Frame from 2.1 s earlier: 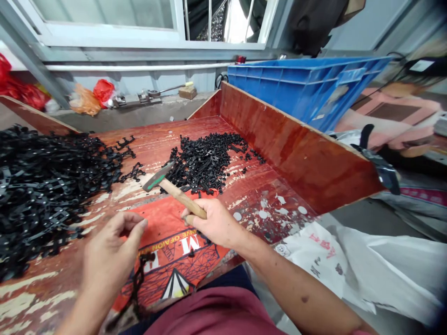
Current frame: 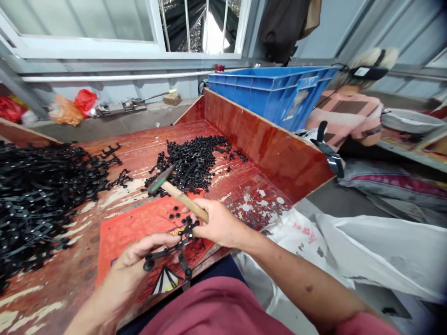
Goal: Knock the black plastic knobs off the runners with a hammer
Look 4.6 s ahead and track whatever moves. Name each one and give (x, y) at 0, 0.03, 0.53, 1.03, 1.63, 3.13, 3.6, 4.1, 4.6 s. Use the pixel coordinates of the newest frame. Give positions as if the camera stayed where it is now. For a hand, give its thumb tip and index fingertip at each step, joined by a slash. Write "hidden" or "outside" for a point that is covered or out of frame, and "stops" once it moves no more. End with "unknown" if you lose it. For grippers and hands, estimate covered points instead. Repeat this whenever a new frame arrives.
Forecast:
wooden-handled hammer with green head: (186, 201) (183, 201) (152, 220) (194, 194) (218, 214) (190, 217) (188, 208) (225, 204) (224, 209)
black plastic runner with knobs: (176, 248) (176, 249) (168, 256) (127, 251) (154, 234) (157, 239) (157, 240) (106, 230) hidden
left hand: (160, 250)/(170, 240) (158, 249)/(168, 241) (177, 271)/(186, 269) (143, 228)/(143, 234) (163, 212)/(161, 223) (164, 214)/(161, 229) (163, 215)/(162, 230) (129, 211)/(130, 217) unknown
right hand: (195, 232)/(184, 217) (195, 231)/(184, 218) (167, 253)/(166, 241) (196, 214)/(194, 211) (223, 223)/(219, 225) (199, 222)/(188, 206) (198, 221)/(187, 203) (226, 210)/(220, 196) (227, 215)/(220, 205)

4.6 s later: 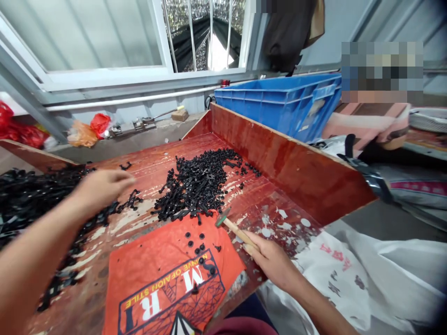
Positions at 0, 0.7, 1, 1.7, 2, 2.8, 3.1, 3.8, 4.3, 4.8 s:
wooden-handled hammer with green head: (242, 235) (242, 236) (247, 232) (223, 255) (226, 254) (215, 254) (207, 262) (225, 244) (236, 248) (223, 263)
black plastic runner with knobs: hidden (155, 190) (173, 230) (204, 272) (199, 266) (195, 274) (185, 279) (199, 293) (209, 280) (194, 274)
right hand: (246, 243)/(237, 230) (246, 245)/(236, 233) (245, 243)/(239, 239) (218, 280)/(214, 272) (210, 265)/(215, 262) (211, 275)/(207, 270) (205, 286)/(200, 279) (215, 261)/(217, 264) (218, 259)/(219, 258) (206, 273)/(203, 269)

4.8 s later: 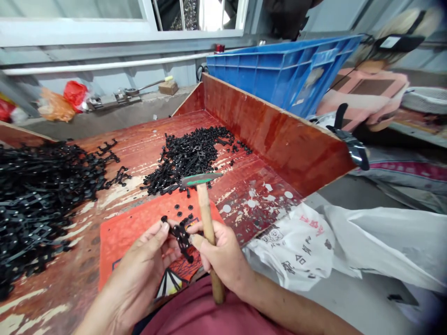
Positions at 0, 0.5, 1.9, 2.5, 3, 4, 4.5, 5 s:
wooden-handled hammer with green head: (207, 226) (234, 217) (198, 206) (199, 210) (197, 206) (223, 213) (212, 212) (198, 211)
black plastic runner with knobs: (180, 235) (152, 212) (161, 211) hidden hidden (168, 216) stops
left hand: (173, 223)/(176, 225) (158, 206)/(158, 211) (171, 202)/(169, 214) (170, 202)/(167, 216) (169, 200)/(170, 210) (178, 209)/(171, 206) stops
right hand: (190, 234)/(189, 232) (226, 223)/(224, 221) (209, 216)/(197, 198) (207, 216)/(197, 200) (205, 213)/(196, 197) (227, 221)/(218, 205) (222, 219)/(212, 201) (209, 220)/(200, 201)

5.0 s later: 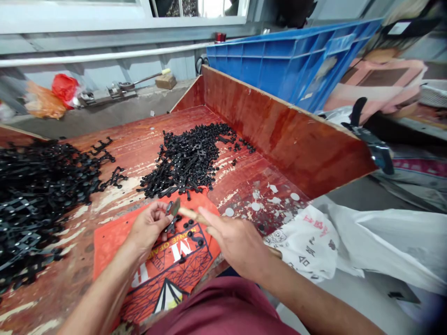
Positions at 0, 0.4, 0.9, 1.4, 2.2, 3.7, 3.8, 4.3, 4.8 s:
wooden-handled hammer with green head: (198, 218) (226, 200) (228, 213) (216, 210) (214, 215) (186, 212) (202, 205) (237, 228) (228, 225)
black plastic runner with knobs: (168, 221) (169, 206) (181, 206) (181, 209) (176, 206) (170, 244) (161, 232) (181, 229) (183, 231)
left hand: (180, 214)/(170, 212) (181, 213)/(174, 199) (191, 209)/(181, 205) (191, 208)/(178, 207) (192, 208)/(178, 207) (174, 246)/(178, 221) (170, 237)/(172, 220) (178, 231)/(180, 228) (180, 233)/(182, 229)
right hand: (211, 228)/(201, 207) (233, 209)/(225, 190) (235, 221)/(225, 203) (229, 220)/(217, 200) (227, 221)/(215, 201) (187, 238)/(182, 231) (202, 227)/(195, 215) (241, 242)/(231, 230) (240, 233)/(226, 213)

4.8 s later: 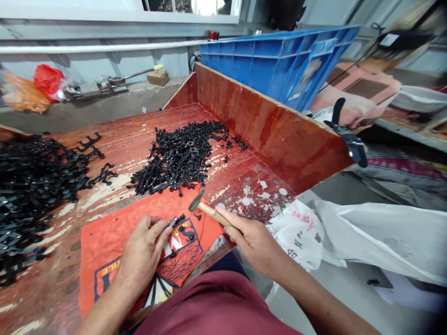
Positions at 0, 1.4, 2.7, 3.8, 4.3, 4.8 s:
wooden-handled hammer with green head: (218, 218) (241, 208) (237, 206) (232, 232) (164, 253) (151, 236)
black plastic runner with knobs: hidden hidden (127, 166) (142, 242) (80, 301) (51, 313)
left hand: (170, 227)/(173, 224) (133, 188)/(131, 191) (132, 174)/(133, 164) (154, 245)/(148, 253) (92, 280)/(93, 285) (63, 292)/(65, 301)
right hand: (229, 225)/(216, 206) (233, 211)/(228, 205) (231, 213)/(227, 205) (224, 239)/(221, 238) (170, 255)/(170, 252) (160, 236)/(159, 236)

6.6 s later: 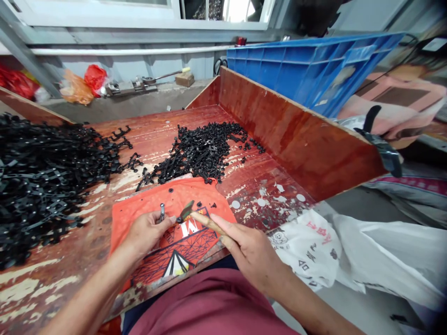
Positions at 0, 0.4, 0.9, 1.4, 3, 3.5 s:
wooden-handled hammer with green head: (211, 224) (206, 226) (206, 225) (213, 212) (200, 223) (235, 224)
black plastic runner with knobs: (163, 215) (164, 215) hidden hidden (161, 216) (183, 228)
right hand: (225, 235)/(211, 215) (218, 235)/(203, 217) (219, 235)/(206, 215) (226, 226)/(215, 204) (212, 235)/(198, 212) (244, 235)/(232, 212)

